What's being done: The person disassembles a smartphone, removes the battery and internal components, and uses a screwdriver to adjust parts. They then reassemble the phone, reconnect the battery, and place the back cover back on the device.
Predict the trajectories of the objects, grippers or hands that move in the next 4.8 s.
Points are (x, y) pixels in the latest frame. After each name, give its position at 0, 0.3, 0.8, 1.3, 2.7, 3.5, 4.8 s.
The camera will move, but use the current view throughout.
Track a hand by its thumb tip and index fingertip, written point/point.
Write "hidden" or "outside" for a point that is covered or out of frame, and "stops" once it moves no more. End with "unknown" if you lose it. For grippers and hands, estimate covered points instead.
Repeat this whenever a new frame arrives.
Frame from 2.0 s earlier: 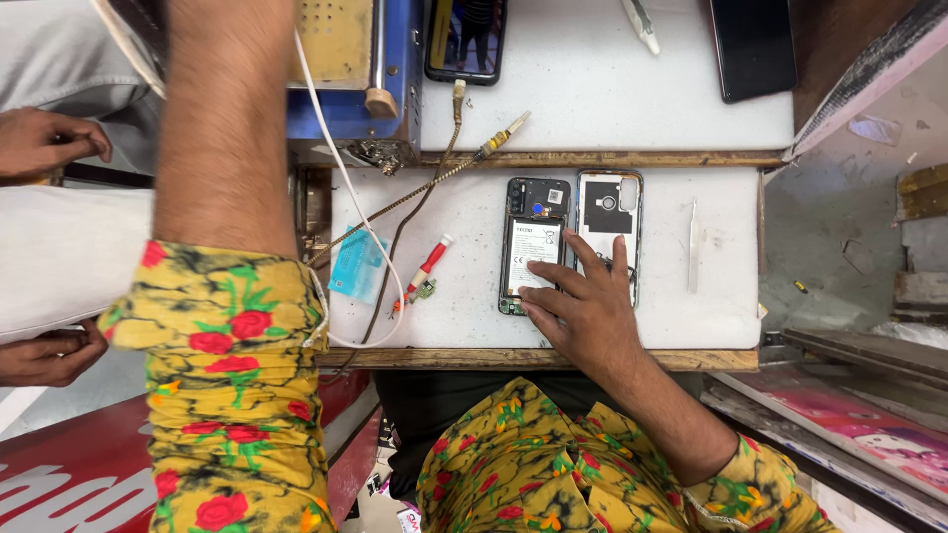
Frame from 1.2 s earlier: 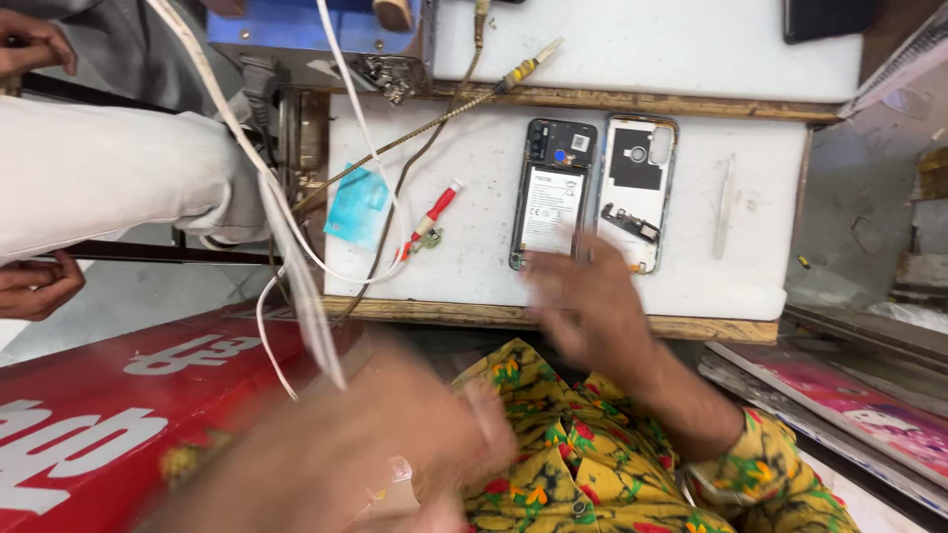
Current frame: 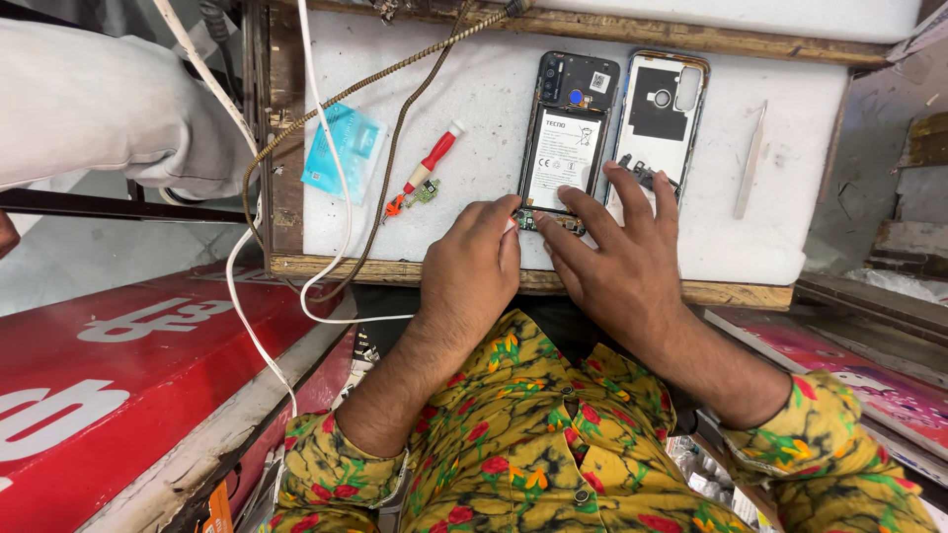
opened black smartphone: (567, 144) (571, 149) (572, 140) (574, 142) (558, 240) (575, 259) (626, 224)
white charging cable: (329, 266) (333, 267) (329, 270) (332, 270) (338, 286) (325, 276) (315, 278)
left hand: (514, 230)/(513, 198) (517, 229)/(510, 191) (537, 236)/(518, 201) (540, 222)/(531, 208) (541, 270)/(533, 235) (581, 326)/(568, 279) (572, 330)/(559, 308)
right hand: (556, 249)/(543, 222) (562, 251)/(555, 218) (551, 223)/(553, 204) (572, 246)/(564, 196) (558, 254)/(547, 215) (600, 284)/(591, 267) (600, 267)/(625, 272)

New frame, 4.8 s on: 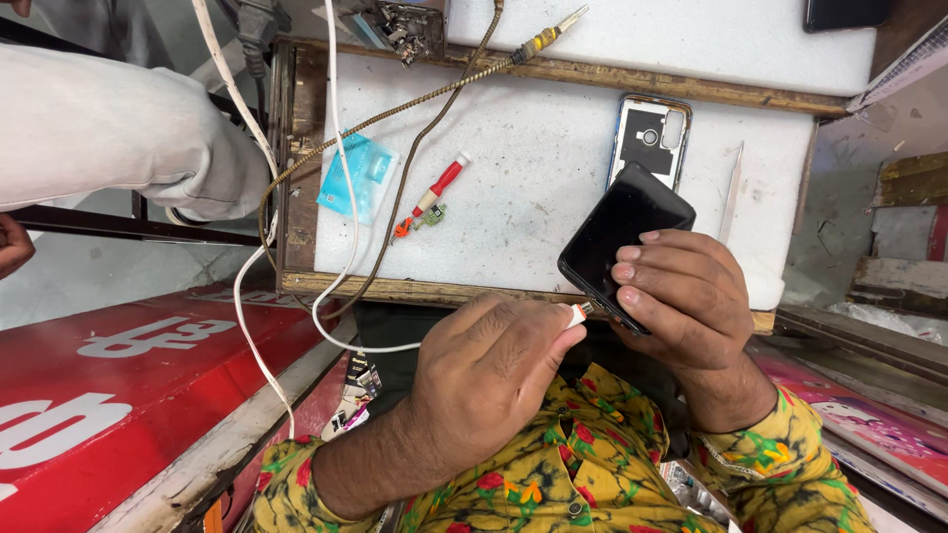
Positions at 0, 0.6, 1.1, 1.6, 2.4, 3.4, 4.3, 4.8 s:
opened black smartphone: (625, 244) (652, 222) (640, 229) (641, 227) (645, 230) (612, 220) (571, 179) (573, 180)
left hand: (575, 342)/(565, 319) (567, 318)/(557, 319) (563, 323)/(552, 322) (562, 323)/(551, 322) (559, 318)/(541, 319) (560, 314)/(567, 254) (543, 257)/(528, 203) (544, 259)/(531, 202)
right hand: (600, 285)/(625, 288) (613, 301)/(605, 298) (613, 297)/(605, 295) (610, 293)/(607, 293) (601, 310)/(590, 304) (575, 312)/(569, 319) (566, 262)/(567, 228) (569, 262)/(569, 229)

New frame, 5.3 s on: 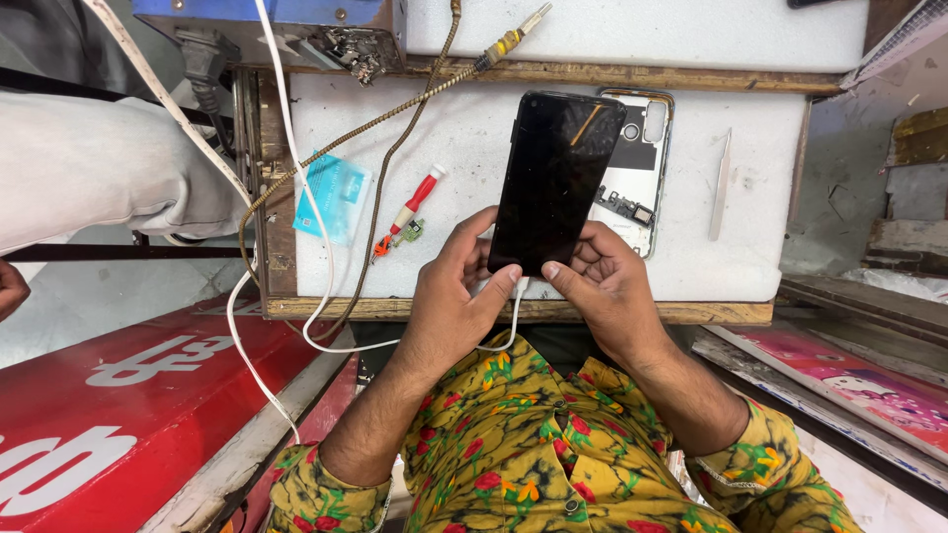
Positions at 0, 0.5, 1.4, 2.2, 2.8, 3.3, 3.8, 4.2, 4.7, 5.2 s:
opened black smartphone: (554, 185) (557, 184) (490, 167) (517, 195) (526, 198) (525, 197) (520, 193) (516, 189) (533, 206) (536, 226)
white charging cable: (318, 306) (320, 308) (322, 315) (397, 349) (398, 351) (394, 350) (291, 337) (292, 333) (295, 327) (283, 327)
left hand: (514, 271)/(499, 207) (527, 276)/(505, 201) (461, 255)/(446, 182) (453, 229)/(482, 172) (459, 226)/(489, 173) (457, 224)/(487, 171) (456, 226)/(483, 172) (455, 219)/(470, 167) (452, 236)/(478, 215) (449, 234)/(467, 207)
right hand: (551, 268)/(549, 234) (550, 269)/(549, 234) (619, 277)/(616, 258) (631, 267)/(627, 254) (628, 266)/(624, 255) (631, 264)/(626, 251) (630, 258)/(626, 243) (630, 260)/(625, 245) (630, 264)/(626, 251) (639, 263)/(634, 250)

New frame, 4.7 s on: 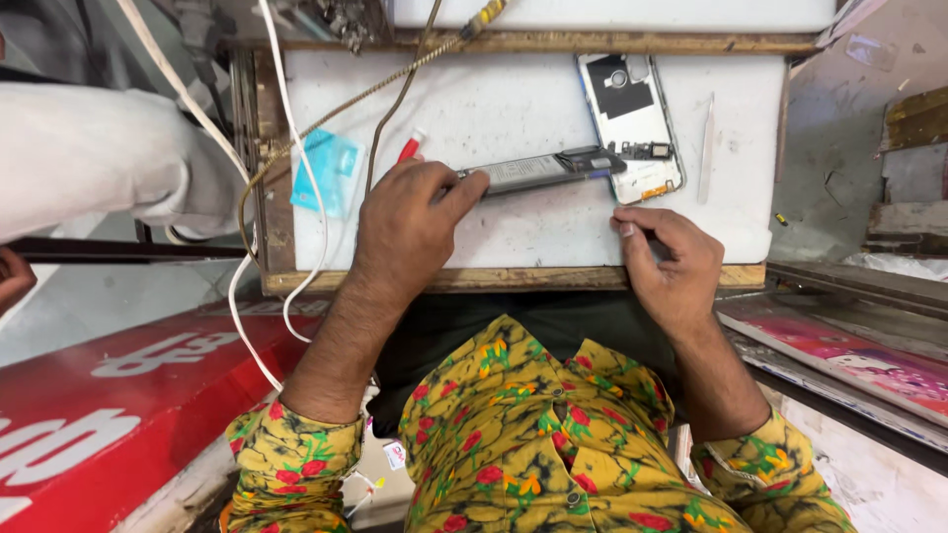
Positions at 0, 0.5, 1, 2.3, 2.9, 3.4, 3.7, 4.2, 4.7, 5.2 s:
opened black smartphone: (533, 173) (537, 191) (534, 188) (536, 199) (532, 200) (538, 199) (548, 198) stops
white charging cable: (302, 287) (291, 284) (298, 278) (383, 301) stops
small red screwdriver: (409, 150) (409, 150) (409, 150) (409, 150) (406, 155) (490, 170) (553, 154) (567, 151) (581, 148) (573, 144)
left hand: (453, 200)/(478, 177) (451, 197)/(467, 165) (442, 204)/(460, 180) (453, 237)/(469, 199) (410, 172)/(392, 150) (511, 167)/(480, 121) (581, 160)/(560, 116) (600, 170)/(623, 128) (596, 157)/(610, 98) (594, 154)/(595, 89)
right hand: (631, 226)/(627, 213) (640, 224)/(634, 211) (639, 223)/(634, 210) (645, 215)/(638, 204) (666, 218)/(658, 207) (629, 226)/(622, 213) (640, 230)/(623, 214) stops

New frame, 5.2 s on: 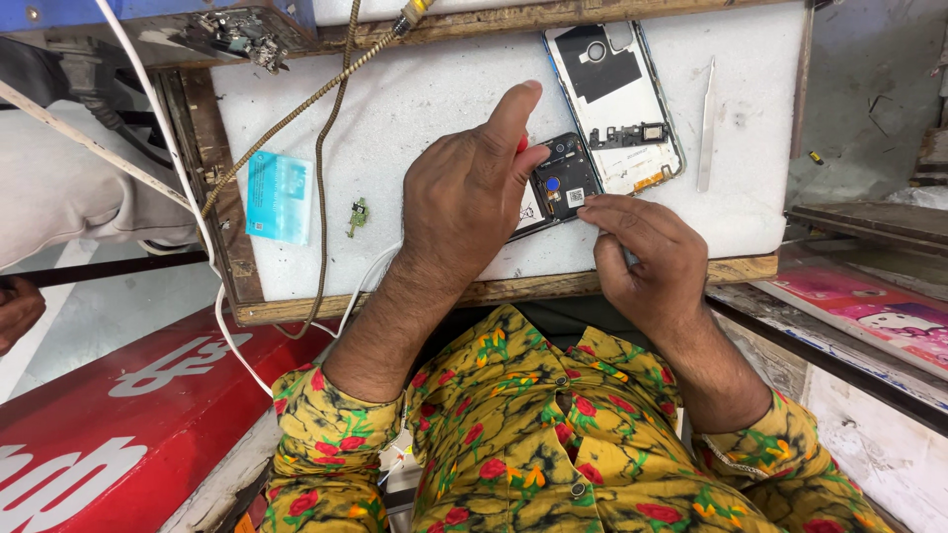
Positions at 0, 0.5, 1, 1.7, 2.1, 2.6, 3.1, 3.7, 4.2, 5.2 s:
opened black smartphone: (518, 197) (522, 200) (528, 203) (525, 198) (522, 204) (522, 212) (528, 205) (518, 212) (509, 205) (499, 200)
small red screwdriver: (521, 145) hidden hidden hidden hidden hidden hidden hidden (492, 148) (501, 220)
left hand: (548, 153)/(533, 86) (550, 175)/(568, 134) (548, 166)/(553, 131) (555, 157)/(549, 117) (554, 162)/(547, 104) (553, 155)/(538, 117) (551, 160)/(543, 119) (553, 161)/(531, 119) (528, 150)/(494, 110) (538, 227)/(499, 194)
right hand: (614, 227)/(590, 212) (613, 227)/(589, 212) (609, 226)/(586, 212) (607, 223)/(585, 210) (601, 220)/(581, 205) (572, 192)/(560, 162) (577, 186)/(558, 158) (564, 184)/(556, 157) (557, 177)/(553, 158) (551, 170)/(544, 147)

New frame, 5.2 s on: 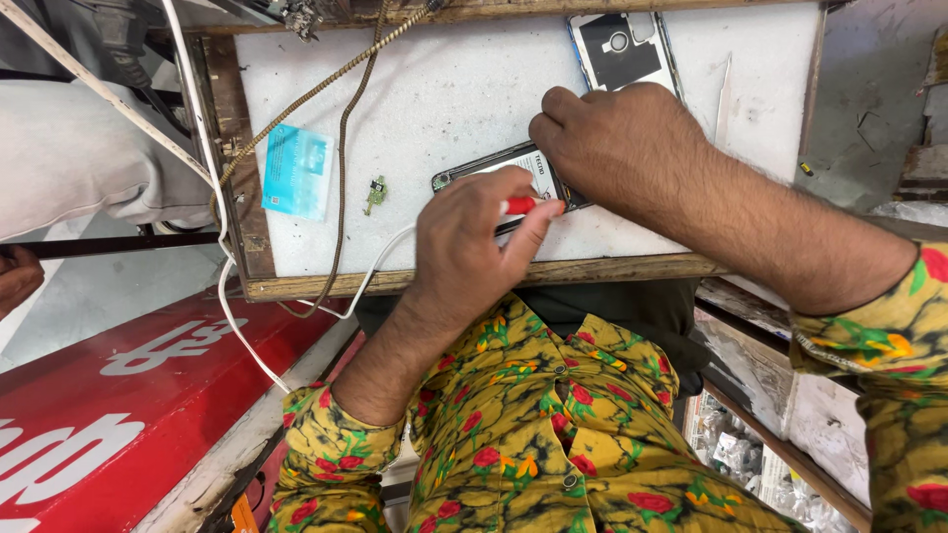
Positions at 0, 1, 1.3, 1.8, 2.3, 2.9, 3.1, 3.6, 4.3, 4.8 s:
opened black smartphone: (518, 184) (528, 189) (532, 180) (533, 177) (531, 178) (533, 178) (533, 177) (529, 178) (530, 162) (525, 166)
left hand: (556, 211)/(522, 176) (585, 233)/(608, 203) (600, 231)/(626, 200) (595, 223)/(612, 184) (603, 213)/(599, 173) (596, 218)/(604, 178) (596, 217)/(602, 178) (600, 233)/(630, 202) (597, 211)/(615, 169) (597, 208)/(613, 174)
right hand: (568, 158)/(563, 134) (579, 165)/(575, 151) (630, 155)/(619, 139) (623, 215)/(619, 192) (615, 212)/(611, 191) (614, 215)/(609, 193) (615, 215)/(608, 190) (615, 220)/(612, 200) (607, 219)/(606, 192) (602, 220)/(604, 196)

